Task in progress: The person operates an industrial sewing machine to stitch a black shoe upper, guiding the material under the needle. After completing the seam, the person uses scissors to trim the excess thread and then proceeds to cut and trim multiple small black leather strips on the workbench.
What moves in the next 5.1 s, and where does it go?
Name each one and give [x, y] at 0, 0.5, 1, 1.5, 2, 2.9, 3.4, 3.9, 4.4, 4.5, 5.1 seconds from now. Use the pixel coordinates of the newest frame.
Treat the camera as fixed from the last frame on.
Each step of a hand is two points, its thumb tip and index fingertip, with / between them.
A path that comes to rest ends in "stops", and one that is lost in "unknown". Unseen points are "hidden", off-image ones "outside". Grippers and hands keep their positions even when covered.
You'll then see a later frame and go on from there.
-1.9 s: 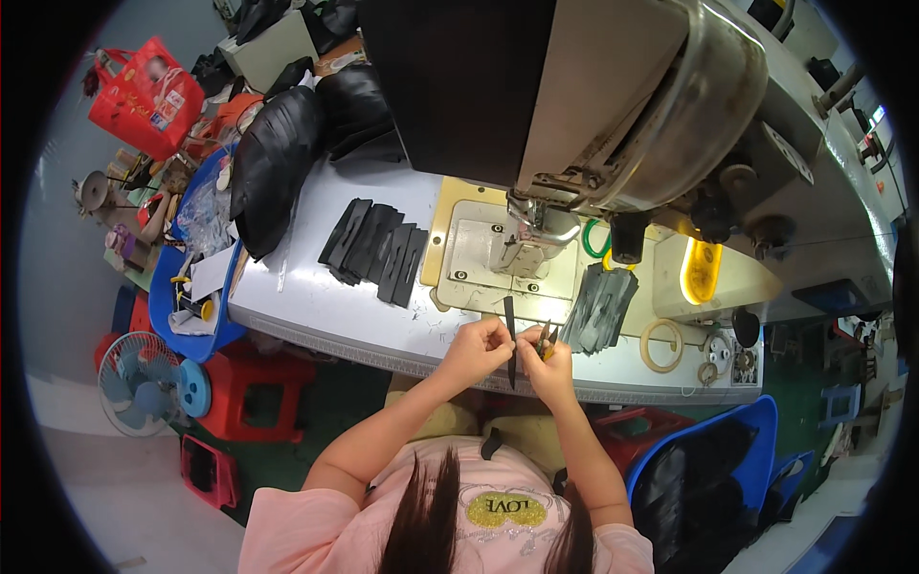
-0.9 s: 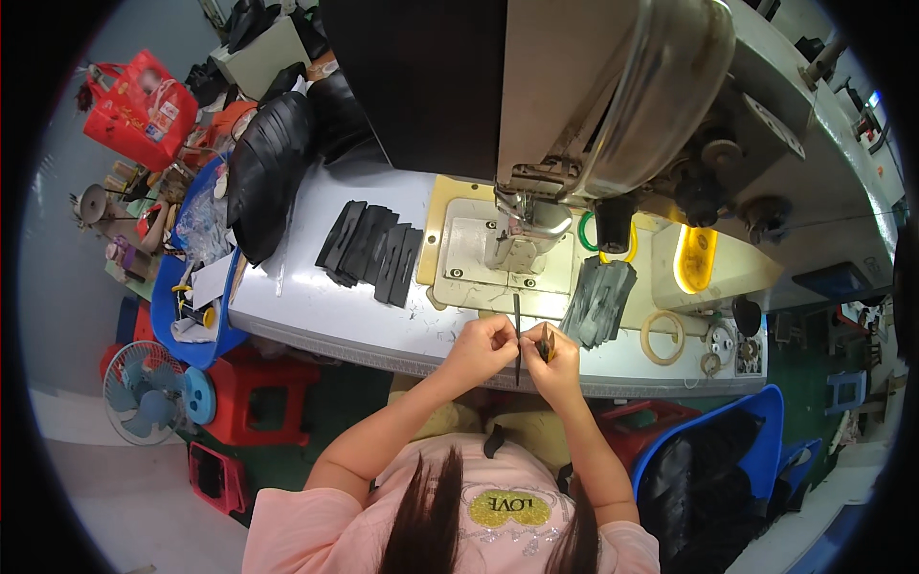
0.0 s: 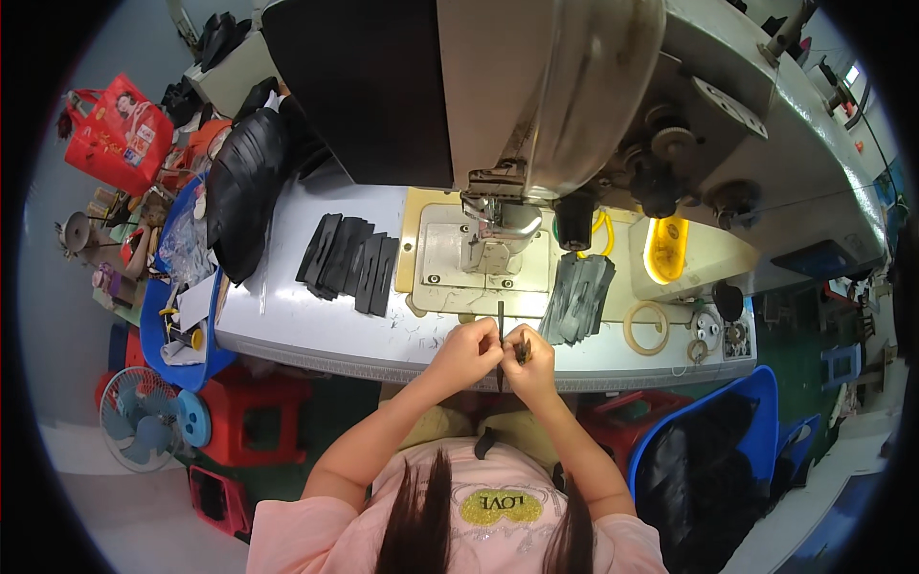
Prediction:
yellow-handled thread snips: [521, 350] [548, 351] [669, 379] [614, 298] [548, 326] [478, 332] [506, 336] [513, 346] [520, 346] [515, 346] [524, 341]
black leather strip: [501, 343] [517, 345] [545, 321] hidden hidden hidden hidden hidden hidden hidden hidden
black leather strip: hidden hidden hidden hidden [366, 283] [461, 313] [485, 322] [498, 338] [500, 339] stops
left hand: [494, 344]/[488, 347] [515, 342]/[507, 348] [543, 308]/[534, 314] [404, 279]/[396, 275] [389, 287]/[386, 279] [453, 318]/[457, 320] [478, 327]/[480, 331] [492, 341]/[486, 345] stops
right hand: [504, 346]/[511, 348] [519, 344]/[526, 350] [659, 365]/[654, 370] [599, 286]/[606, 282] [534, 312]/[533, 311] [468, 323]/[468, 313] [489, 328]/[494, 324] [500, 341]/[504, 338] stops

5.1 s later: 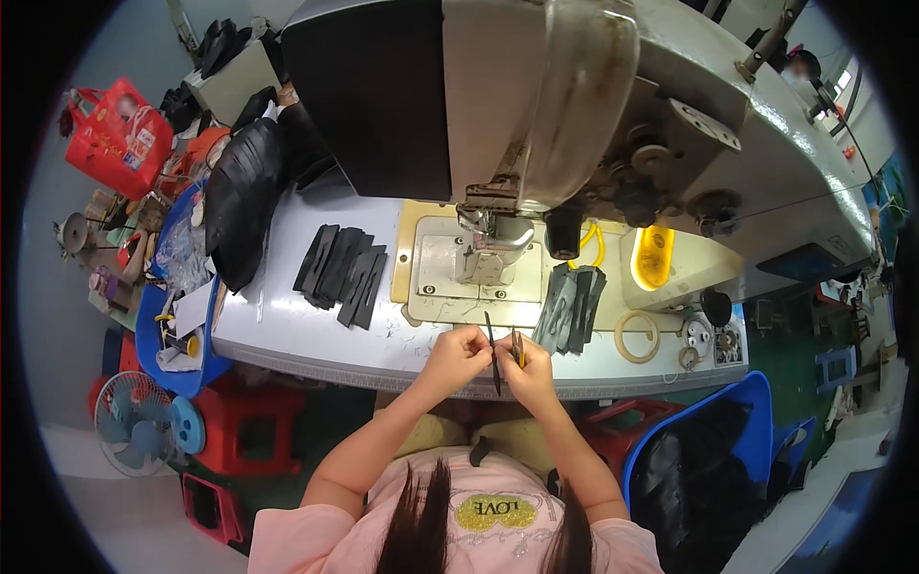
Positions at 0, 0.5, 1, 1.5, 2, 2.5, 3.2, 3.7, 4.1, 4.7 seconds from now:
yellow-handled thread snips: [517, 349] [517, 349] [516, 355] [515, 358] [511, 364] [544, 360] hidden hidden hidden hidden
smartphone in red case: hidden hidden hidden hidden hidden hidden hidden hidden [637, 285] [403, 319]
black leather strip: [492, 353] [493, 355] [495, 356] [496, 357] [492, 353] [513, 359] hidden hidden hidden hidden
left hand: [487, 351]/[483, 354] [488, 356]/[484, 357] [487, 355]/[484, 357] [492, 355]/[482, 359] [500, 356]/[485, 362] [511, 351]/[496, 356] [515, 321]/[501, 328] [521, 316]/[518, 312] [559, 330]/[556, 298] [404, 326]/[419, 302]
right hand: [499, 351]/[498, 351] [500, 354]/[499, 354] [502, 354]/[503, 352] [500, 356]/[503, 353] [498, 359]/[502, 359] [533, 351]/[536, 355] [551, 216]/[559, 197] [572, 199]/[579, 190] [651, 316]/[646, 299] [476, 398]/[485, 360]

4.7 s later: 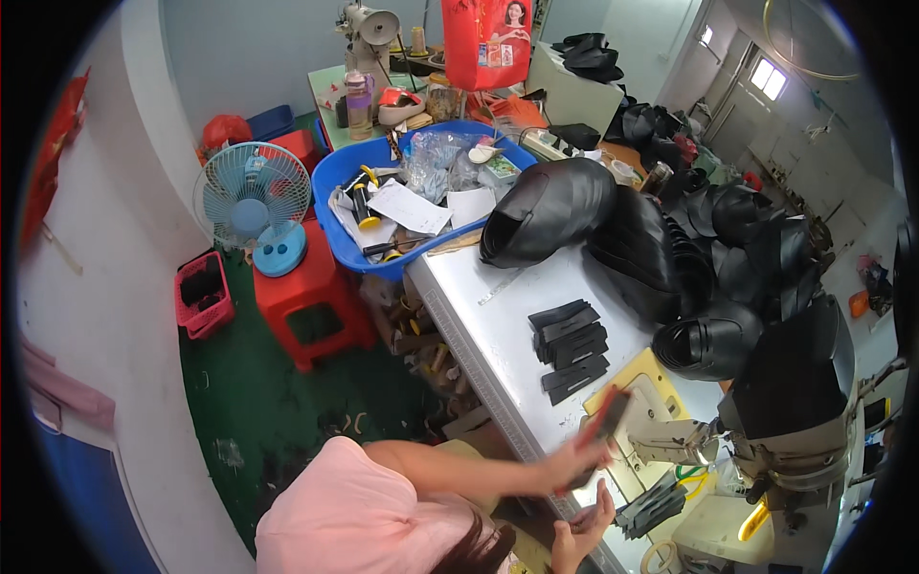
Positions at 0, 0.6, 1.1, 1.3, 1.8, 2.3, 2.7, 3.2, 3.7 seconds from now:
yellow-handled thread snips: hidden hidden [587, 539] [587, 531] [590, 520] [600, 484] [604, 493] [600, 497] [596, 503]
smartphone in red case: [600, 433] [397, 214] [409, 223] [415, 228] stops
black leather strip: hidden hidden hidden hidden [580, 361] [607, 438] [599, 474] [598, 478] [589, 486]
left hand: [603, 442]/[612, 431] [399, 198]/[406, 210] [435, 214]/[432, 209] [548, 347]/[549, 343] [565, 366]/[568, 363] [596, 439]/[596, 436] [593, 470]/[590, 472] [588, 478]/[585, 479] [588, 486]/[582, 485]
right hand: [561, 513]/[594, 497] [594, 525]/[598, 523] [587, 532]/[591, 528] [588, 522]/[592, 521] [588, 509]/[593, 510] [598, 470]/[604, 464] [602, 479]/[604, 480] [596, 488]/[604, 489] [590, 493]/[591, 495]

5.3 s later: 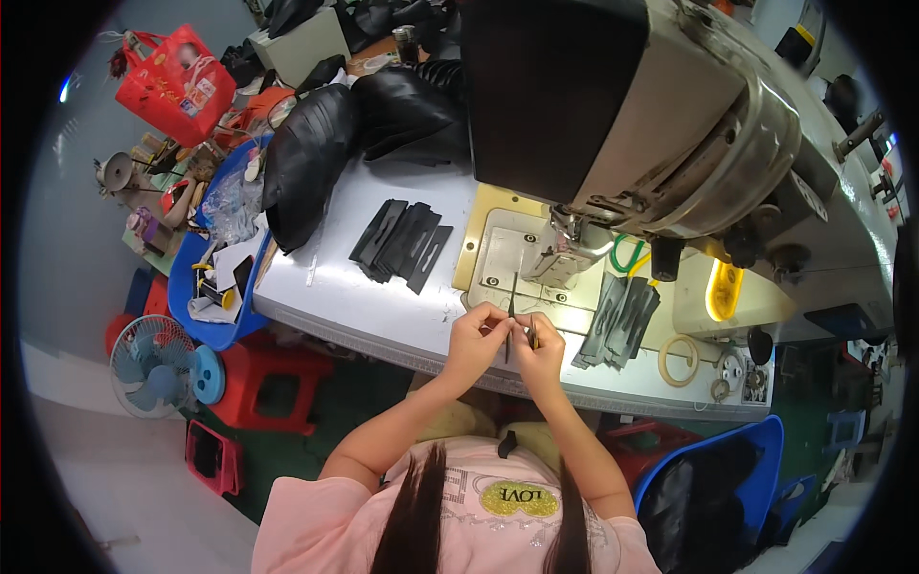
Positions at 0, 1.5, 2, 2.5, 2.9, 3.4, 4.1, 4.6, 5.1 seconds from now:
yellow-handled thread snips: [530, 336] [542, 362] [581, 392] [658, 338] [626, 339] [544, 341] [549, 353] [554, 351] [558, 354]
black leather strip: [511, 316] [528, 340] [535, 356] hidden hidden hidden hidden hidden hidden
black leather strip: [429, 260] [429, 260] [429, 260] [429, 260] [436, 241] [523, 323] [538, 335] stops
left hand: [505, 319]/[504, 320] [525, 348]/[518, 349] [517, 345]/[513, 345] [567, 311]/[558, 309] [437, 258]/[434, 256] [514, 325]/[516, 321] [531, 339]/[530, 341] stops
right hand: [518, 326]/[518, 319] [534, 350]/[538, 352] [580, 372]/[582, 375] [646, 320]/[647, 323] [612, 324]/[612, 330] [529, 330]/[531, 326] [539, 344]/[545, 344] stops

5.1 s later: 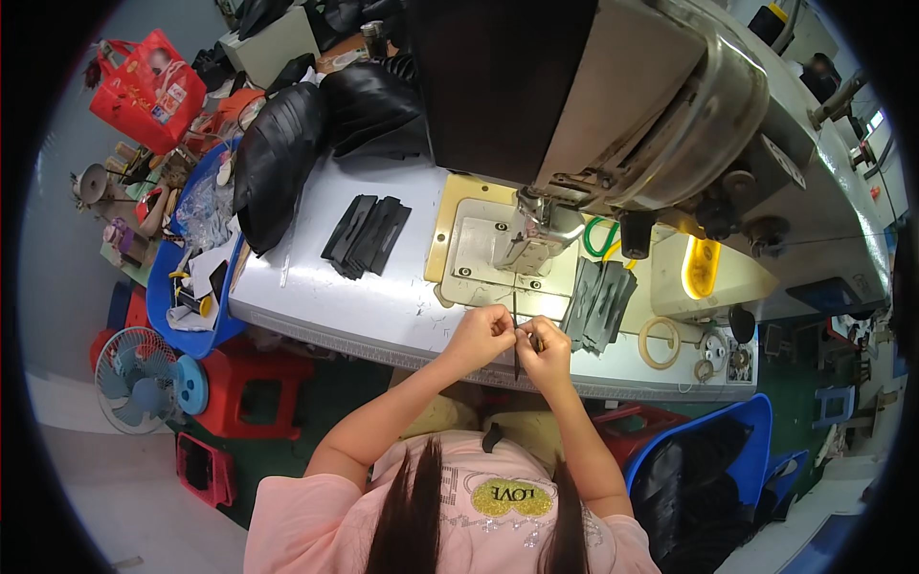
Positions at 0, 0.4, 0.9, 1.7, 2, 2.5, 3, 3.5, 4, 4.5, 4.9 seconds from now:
yellow-handled thread snips: [534, 340] [533, 344] [640, 309] [623, 324] [617, 327] [569, 332] [528, 333] [532, 330] [530, 339] stops
black leather strip: [515, 327] [517, 330] [564, 324] hidden hidden hidden hidden hidden hidden hidden hidden
black leather strip: hidden hidden hidden hidden [417, 258] [416, 256] [507, 312] [512, 314] [512, 319] stops
left hand: [510, 333]/[506, 333] [518, 330]/[506, 335] [561, 307]/[549, 311] [415, 261]/[393, 226] [408, 265]/[393, 252] [409, 260]/[406, 260] [499, 315]/[501, 317] [507, 320]/[506, 322] [511, 329]/[507, 332] stops
right hand: [521, 333]/[526, 334] [520, 335]/[525, 340] [624, 305]/[619, 308] [611, 311]/[609, 310] [604, 315]/[602, 315] [556, 321]/[555, 317] [514, 320]/[515, 316] [518, 321]/[522, 322] [519, 329]/[524, 331] stops

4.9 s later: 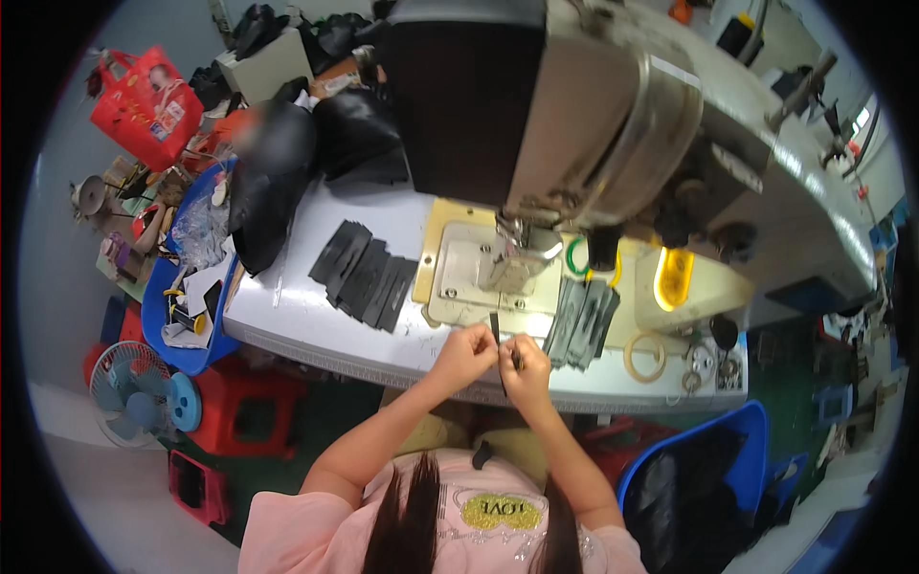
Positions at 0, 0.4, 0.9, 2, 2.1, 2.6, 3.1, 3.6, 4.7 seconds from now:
yellow-handled thread snips: [515, 359] [515, 357] [524, 361] [627, 334] [619, 332] [494, 345] [507, 349] [507, 354] [514, 357]
black leather strip: [398, 296] [398, 296] [398, 296] [398, 296] [403, 272] [455, 309] [485, 331] [489, 335] [494, 339]
left hand: [496, 349]/[488, 352] [499, 349]/[490, 354] [503, 350]/[495, 353] [459, 303]/[454, 295] [416, 294]/[412, 288] [448, 320]/[447, 317] [481, 336]/[481, 340] [490, 344]/[488, 348] [493, 350]/[486, 352]
right hand: [504, 351]/[508, 352] [503, 349]/[509, 352] [509, 351]/[511, 357] [610, 316]/[613, 312] [602, 317]/[603, 313] [485, 340]/[483, 332] [493, 339]/[496, 336] [495, 346]/[502, 341] [502, 348]/[505, 348]

